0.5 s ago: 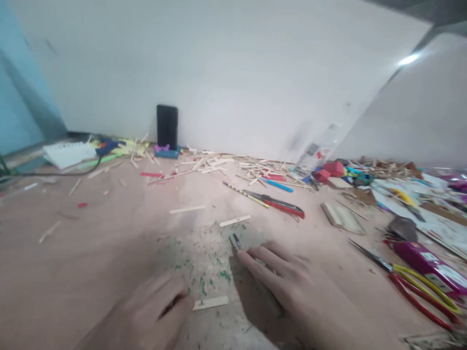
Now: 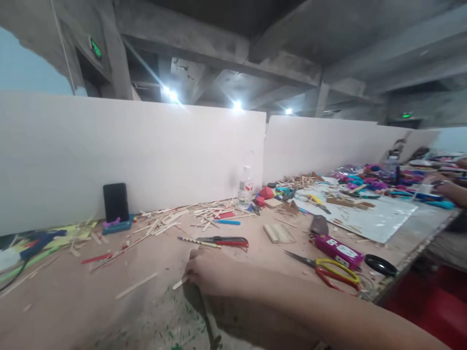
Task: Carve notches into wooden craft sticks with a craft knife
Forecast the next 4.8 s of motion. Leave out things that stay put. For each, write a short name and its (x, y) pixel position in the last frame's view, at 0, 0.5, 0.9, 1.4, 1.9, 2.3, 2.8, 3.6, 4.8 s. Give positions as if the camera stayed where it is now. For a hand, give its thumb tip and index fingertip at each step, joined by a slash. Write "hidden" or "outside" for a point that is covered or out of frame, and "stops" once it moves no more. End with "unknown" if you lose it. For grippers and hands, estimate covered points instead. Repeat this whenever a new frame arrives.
wooden craft stick with small notch: (143, 333) (139, 291) (136, 265) (134, 271) (134, 272) (140, 271) (145, 268) (153, 267) (140, 269)
wooden craft stick with slot: (181, 282) (172, 253) (175, 249) (162, 268) (157, 269) (158, 267) (157, 270) (159, 273) (154, 277)
right hand: (187, 291)/(186, 276) (162, 267)/(164, 255) (163, 255)/(165, 247) (156, 274)/(163, 280) (150, 281)/(161, 294) (149, 280)/(157, 293) (148, 289)/(159, 299) (147, 285)/(160, 298) (144, 284)/(156, 304)

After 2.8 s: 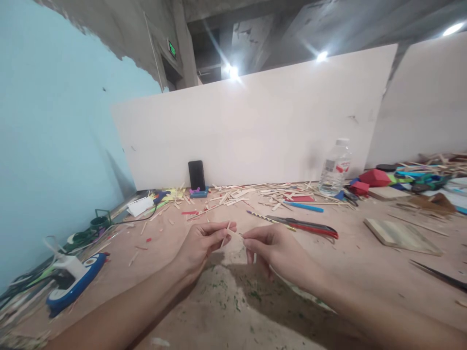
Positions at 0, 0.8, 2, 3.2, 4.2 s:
wooden craft stick with small notch: (227, 230) (234, 232) (226, 229) (228, 236) (241, 253)
wooden craft stick with slot: (238, 235) (240, 238) (236, 239) (251, 240) (284, 218)
left hand: (228, 224)/(230, 221) (236, 231)/(237, 228) (231, 226)/(229, 233) (240, 244)/(236, 260) (238, 260)/(231, 269)
right hand: (233, 246)/(241, 258) (232, 243)/(242, 257) (230, 242)/(239, 260) (230, 251)/(242, 274) (270, 213)/(266, 218)

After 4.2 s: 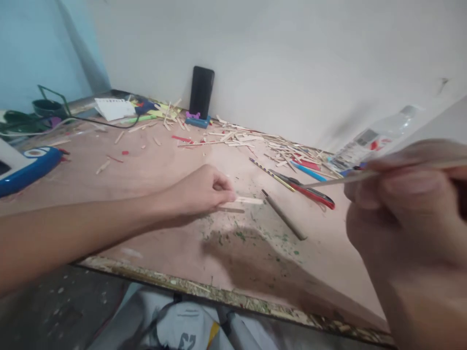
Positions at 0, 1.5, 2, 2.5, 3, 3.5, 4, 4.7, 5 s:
craft knife with wooden handle: (285, 216) (285, 211) (278, 217) (270, 225) (261, 233) (259, 236) (262, 236) (260, 243) (261, 240)
wooden craft stick with small notch: (247, 200) (225, 212) (227, 225) (228, 226) stops
wooden craft stick with slot: (372, 175) (266, 187) stops
left hand: (240, 206)/(229, 213) (222, 225)/(232, 200) (218, 212)/(221, 215) (212, 206)/(213, 220) (212, 204)/(211, 220) stops
right hand: (356, 162)/(343, 167) (278, 207)/(275, 211) unknown

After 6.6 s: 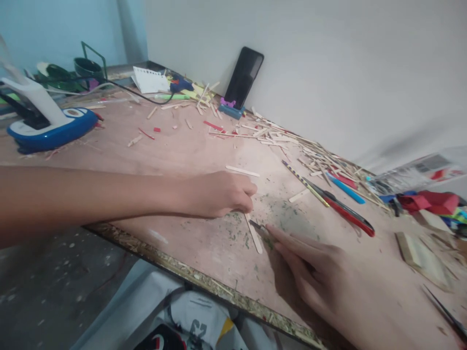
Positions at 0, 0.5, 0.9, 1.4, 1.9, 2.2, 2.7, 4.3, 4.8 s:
craft knife with wooden handle: (292, 251) (291, 254) (295, 250) (299, 245) (293, 247) (293, 249) (291, 250) (300, 252) (302, 246)
wooden craft stick with small notch: (252, 231) (253, 232) (255, 230) (254, 224) (254, 226) (253, 227) (254, 226) (257, 227) (282, 296)
left hand: (240, 203)/(236, 217) (237, 201)/(234, 216) (239, 203)/(235, 218) (245, 210)/(244, 218) (244, 211)/(244, 219) (245, 212)/(243, 221) (244, 211)/(243, 220) (246, 209)/(244, 218) (247, 266)/(241, 280)
right hand: (283, 244)/(265, 234) (283, 244)/(264, 233) (285, 239)/(267, 232) (289, 234)/(280, 238) (280, 235)/(266, 232) (278, 238)/(266, 235) (275, 241)/(262, 233) (291, 240)/(272, 244) (289, 234)/(275, 233)

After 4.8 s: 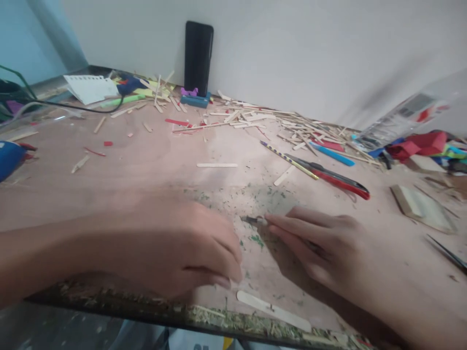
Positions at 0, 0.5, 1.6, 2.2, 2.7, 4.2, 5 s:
craft knife with wooden handle: (292, 235) (300, 227) (308, 221) (296, 247) hidden (287, 248) (283, 250)
wooden craft stick with small notch: (273, 310) (252, 267) (233, 253) (229, 252) (239, 237) (235, 235) (235, 236)
left hand: (229, 282)/(224, 301) (221, 277)/(228, 286) (242, 289)/(243, 240) (226, 228)/(220, 233) (226, 226)/(225, 233) (226, 225)/(222, 237) (226, 226)/(222, 236)
right hand: (276, 225)/(263, 226) (285, 220)/(270, 220) (294, 214)/(281, 214) (281, 240)/(260, 232) unknown

